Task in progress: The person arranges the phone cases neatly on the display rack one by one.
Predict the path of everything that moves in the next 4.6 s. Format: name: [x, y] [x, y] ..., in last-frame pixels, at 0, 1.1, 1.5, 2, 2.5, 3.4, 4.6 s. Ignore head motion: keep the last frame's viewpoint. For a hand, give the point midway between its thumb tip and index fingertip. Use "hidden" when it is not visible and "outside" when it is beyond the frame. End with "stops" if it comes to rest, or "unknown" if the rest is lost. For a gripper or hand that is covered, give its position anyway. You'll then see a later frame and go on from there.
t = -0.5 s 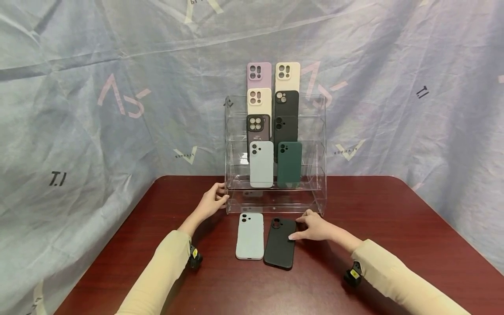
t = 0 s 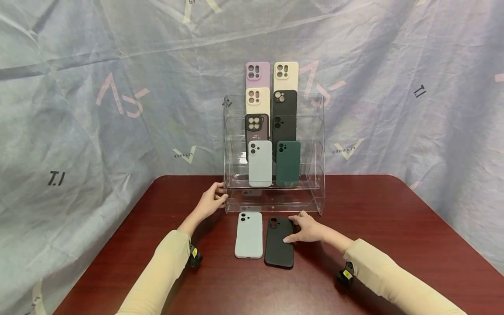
black phone case: [280, 242] [291, 252] [291, 218] [292, 181] [289, 186] stops
right hand: [290, 229] [294, 228] [304, 193] [309, 162] [304, 168] [283, 190] [263, 233]

